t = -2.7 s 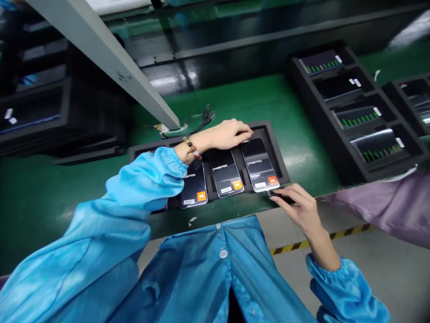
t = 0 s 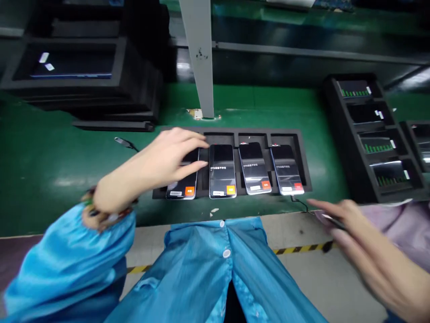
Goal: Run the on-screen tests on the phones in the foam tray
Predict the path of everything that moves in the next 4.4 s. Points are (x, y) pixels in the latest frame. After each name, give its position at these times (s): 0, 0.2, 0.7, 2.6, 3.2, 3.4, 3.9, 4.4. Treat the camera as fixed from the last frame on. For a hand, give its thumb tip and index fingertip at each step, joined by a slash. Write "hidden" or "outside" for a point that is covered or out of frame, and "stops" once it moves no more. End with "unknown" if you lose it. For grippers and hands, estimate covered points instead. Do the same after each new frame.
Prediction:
short black USB adapter cable: (333, 222) (269, 210) (262, 200) (261, 205) stops
short black USB adapter cable: (129, 145) (129, 145) (129, 145) (52, 283) (180, 208) stops
left hand: (203, 163)/(207, 148) (246, 151)/(244, 145) (257, 142)/(247, 147) unknown
right hand: (313, 230)/(295, 206) (268, 216)/(269, 220) (259, 204)/(268, 208) (74, 292)/(91, 274) (186, 214)/(185, 209) (187, 213)/(185, 209) (180, 210)/(186, 210) (223, 212)/(222, 204)

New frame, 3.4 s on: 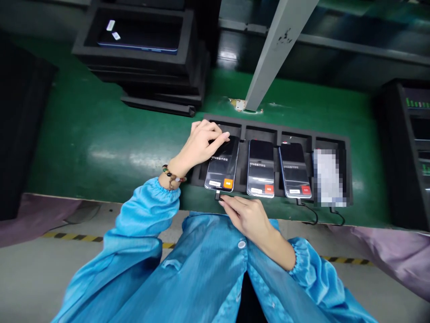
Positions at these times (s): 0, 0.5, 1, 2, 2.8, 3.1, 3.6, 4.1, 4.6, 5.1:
short black USB adapter cable: (219, 196) (217, 195) (228, 199) stops
left hand: (228, 135)/(228, 142) (224, 131)/(229, 133) (219, 129)/(223, 129) (194, 128)/(190, 117) (189, 128)/(188, 120) (188, 128)/(188, 121) (187, 129)/(188, 122) (206, 174)/(198, 138) (206, 175)/(199, 140) (207, 179)/(200, 142)
right hand: (223, 204)/(218, 198) (217, 199)/(218, 200) (267, 210)/(268, 201) (321, 201)/(332, 186) (331, 194)/(324, 181) (334, 195)/(325, 181) (305, 204)/(295, 191) (303, 201)/(295, 184) (298, 191)/(290, 176) (321, 192)/(313, 178)

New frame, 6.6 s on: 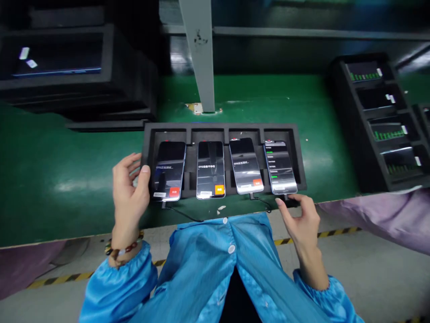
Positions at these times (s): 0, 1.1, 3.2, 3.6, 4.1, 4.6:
short black USB adapter cable: (290, 202) (289, 203) (226, 208) stops
short black USB adapter cable: (262, 202) (262, 202) (262, 202) (256, 197) (253, 201) (298, 242)
short black USB adapter cable: (181, 213) (181, 213) (185, 213) (175, 210) (186, 229) (286, 253)
left hand: (149, 168)/(140, 156) (224, 209)/(224, 212) (170, 200)/(177, 204) (172, 197)/(171, 208) (173, 207)/(172, 215) (305, 290)/(323, 271)
right hand: (280, 200)/(288, 199) (283, 196)/(282, 200) (259, 231)/(254, 228) (252, 208)/(258, 198) (249, 196)/(248, 199) (315, 264)/(286, 260)

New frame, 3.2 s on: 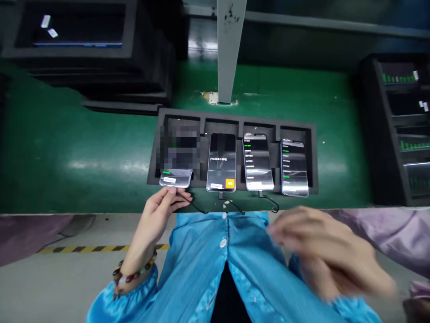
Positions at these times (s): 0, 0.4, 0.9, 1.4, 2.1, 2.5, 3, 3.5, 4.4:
short black USB adapter cable: (271, 201) (262, 195) (258, 199) (302, 242) (233, 102) (222, 96) (229, 103) stops
short black USB adapter cable: (190, 203) (182, 200) (192, 221) (296, 260) (226, 104) (198, 100) (224, 109) stops
left hand: (178, 188)/(183, 193) (180, 185)/(177, 196) (180, 196)/(178, 204) (317, 296)/(338, 279) (152, 176)/(170, 176) (139, 164)/(151, 159) (155, 151)/(154, 144) (152, 146)/(158, 139) (148, 147)/(157, 143)
right hand: (270, 230)/(265, 226) (259, 206)/(267, 197) (257, 194)/(255, 197) (325, 271)/(293, 262) (238, 107)/(237, 107) (200, 110)/(199, 95) (324, 161)/(316, 154) (321, 159)/(315, 147) (245, 179)/(231, 170)

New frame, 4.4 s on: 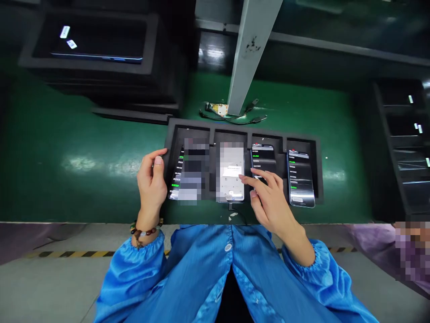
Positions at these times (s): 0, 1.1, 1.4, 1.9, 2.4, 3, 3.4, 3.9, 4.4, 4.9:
left hand: (158, 158)/(166, 152) (169, 172)/(171, 176) (222, 176)/(223, 162) (172, 171)/(172, 162) (176, 175)/(172, 165) (174, 168)/(179, 160) (184, 174)/(189, 162) (166, 182)/(175, 181) (175, 171)/(182, 167) (173, 171)/(180, 166)
right hand: (254, 193)/(240, 183) (336, 201)/(332, 192) (336, 193)/(328, 183) (333, 197)/(326, 185) (318, 213)/(323, 209) (323, 193)/(314, 177) (308, 189)/(292, 182) (360, 190)/(328, 180) (330, 181)/(309, 171) (326, 183)/(308, 173)

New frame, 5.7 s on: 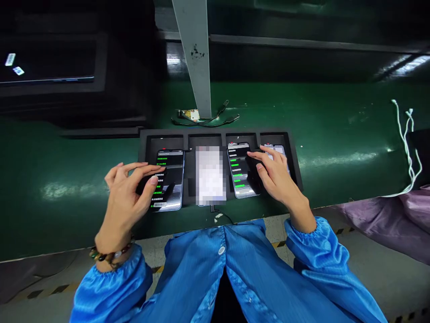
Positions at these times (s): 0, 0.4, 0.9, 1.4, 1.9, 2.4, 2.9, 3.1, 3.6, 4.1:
left hand: (155, 177)/(161, 170) (150, 177)/(157, 169) (136, 184)/(149, 174) (146, 191)/(157, 187) (146, 187)/(157, 177) (145, 184)/(158, 176) (141, 185)/(154, 175) (141, 185)/(157, 177) (144, 179)/(152, 163) (123, 180)/(135, 173)
right hand: (260, 166)/(247, 156) (258, 180)/(242, 172) (238, 198)/(219, 195) (233, 183)/(219, 178) (234, 181)/(219, 176) (236, 180)/(222, 174) (234, 184)/(219, 179) (234, 183)/(219, 178) (240, 180)/(226, 173) (210, 222)/(216, 213)

